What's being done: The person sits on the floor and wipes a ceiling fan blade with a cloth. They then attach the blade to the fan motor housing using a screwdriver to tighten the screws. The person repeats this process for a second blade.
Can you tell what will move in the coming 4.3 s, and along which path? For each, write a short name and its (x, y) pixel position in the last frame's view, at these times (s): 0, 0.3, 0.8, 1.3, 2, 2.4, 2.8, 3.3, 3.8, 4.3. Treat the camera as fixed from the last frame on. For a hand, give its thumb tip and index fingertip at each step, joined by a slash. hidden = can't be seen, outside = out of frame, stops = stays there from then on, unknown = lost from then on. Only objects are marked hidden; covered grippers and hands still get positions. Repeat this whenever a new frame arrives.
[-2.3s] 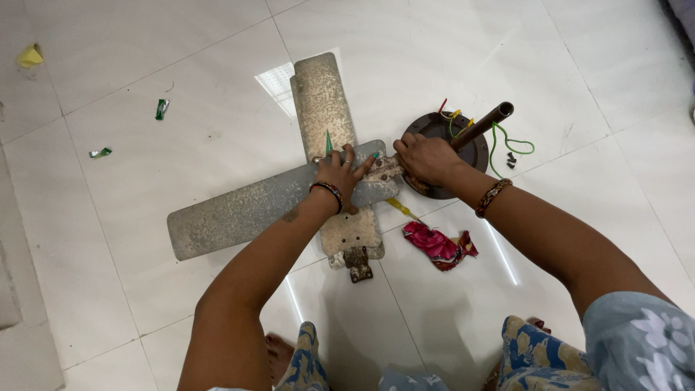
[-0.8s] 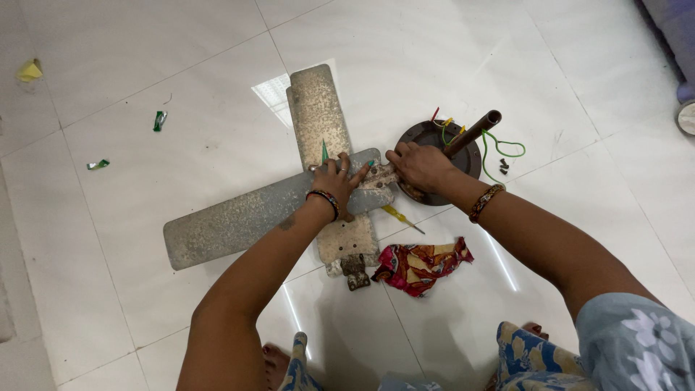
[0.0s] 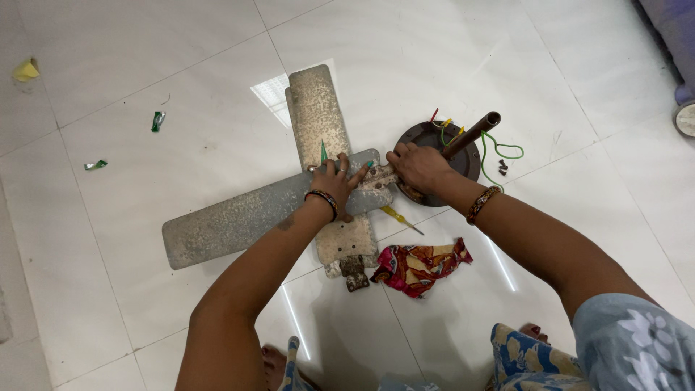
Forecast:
small dark screw: hidden hidden hidden hidden hidden (491, 187) (491, 187) (471, 189) (414, 200) (398, 169)
right hand: (398, 170)/(398, 159) (394, 169)/(398, 159) (393, 168)/(398, 158) (394, 169)/(397, 159) (396, 170)/(403, 163) (404, 177)/(405, 169) (485, 213)/(478, 200) (481, 213)/(472, 192) (430, 220)/(423, 204) (407, 184)/(406, 171)

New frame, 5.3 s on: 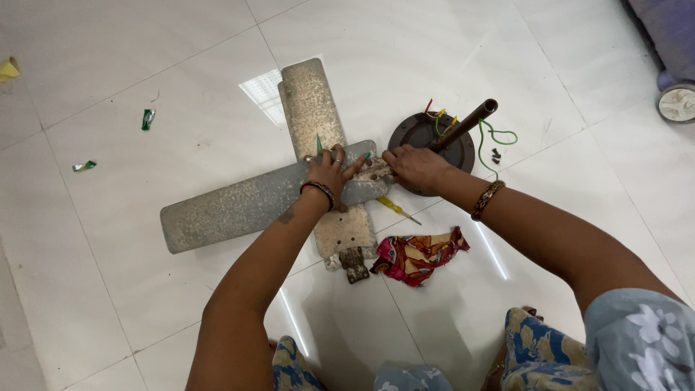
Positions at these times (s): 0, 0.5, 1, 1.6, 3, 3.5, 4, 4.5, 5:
yellow-handled screwdriver: (397, 210) (397, 210) (397, 210) (397, 210) (403, 222) (411, 165) (407, 160) stops
right hand: (398, 179)/(395, 162) (403, 175)/(403, 166) (404, 175)/(397, 163) (399, 172)/(401, 163) (416, 224)/(410, 220) (429, 169)/(419, 161) (425, 164)/(418, 154) (425, 170)/(416, 161) (423, 168)/(417, 162)

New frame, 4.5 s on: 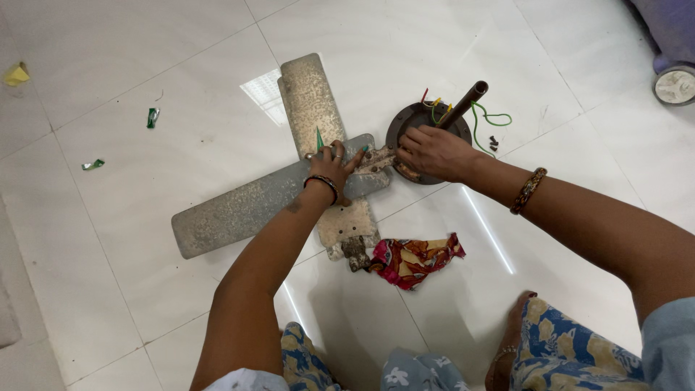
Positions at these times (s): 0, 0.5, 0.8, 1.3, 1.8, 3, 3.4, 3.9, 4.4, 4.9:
right hand: (422, 159)/(412, 150) (420, 157)/(413, 152) (418, 158)/(413, 151) (410, 158)/(409, 148) (408, 159)/(409, 152) (411, 156)/(410, 143) (407, 157)/(406, 149) (416, 156)/(411, 145) (412, 157)/(413, 149) (406, 156)/(407, 148)

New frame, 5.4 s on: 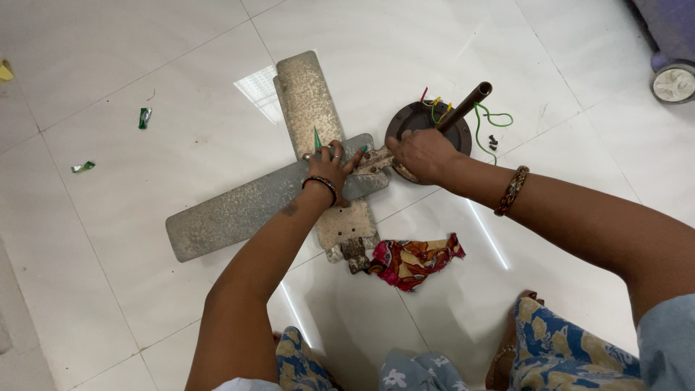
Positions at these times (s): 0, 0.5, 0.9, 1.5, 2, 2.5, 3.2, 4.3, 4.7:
left hand: (347, 210)/(361, 149) (347, 209)/(361, 149) (346, 210)/(360, 149) (349, 209)/(361, 149) (349, 210)/(360, 149) (352, 206)/(361, 148) (397, 157)/(400, 148) (399, 159)/(406, 153) (398, 157)/(396, 154)
right hand: (411, 160)/(403, 145) (403, 169)/(405, 163) (407, 161)/(400, 151) (410, 160)/(414, 145) (414, 160)/(410, 151) (402, 161)/(401, 151) (398, 160)/(405, 142) (411, 159)/(414, 144) (408, 160)/(403, 145)

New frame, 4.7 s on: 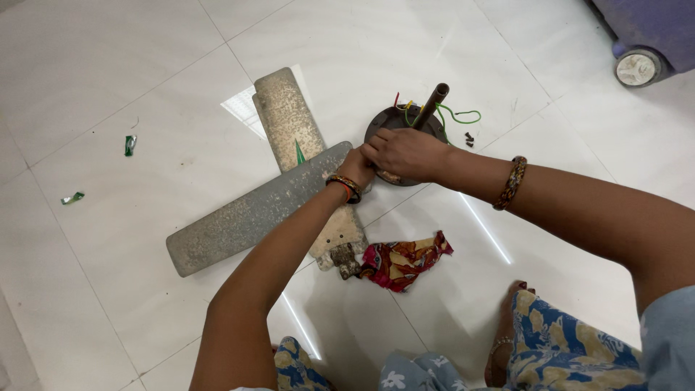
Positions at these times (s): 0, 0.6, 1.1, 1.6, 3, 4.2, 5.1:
grey speckled fan blade: (264, 212) (263, 211) (263, 209) (263, 210) (266, 209) (263, 209) (255, 158)
left hand: (378, 164)/(376, 161) (379, 162)/(382, 154) (378, 162)/(383, 155) (376, 160)/(377, 155) (370, 166)/(374, 158) (370, 163)/(375, 154) (354, 178)/(353, 138)
right hand: (384, 165)/(377, 151) (392, 160)/(396, 148) (403, 160)/(382, 149) (378, 161)/(386, 145) (386, 170)/(385, 160) (381, 170)/(391, 161) (391, 157)/(389, 146)

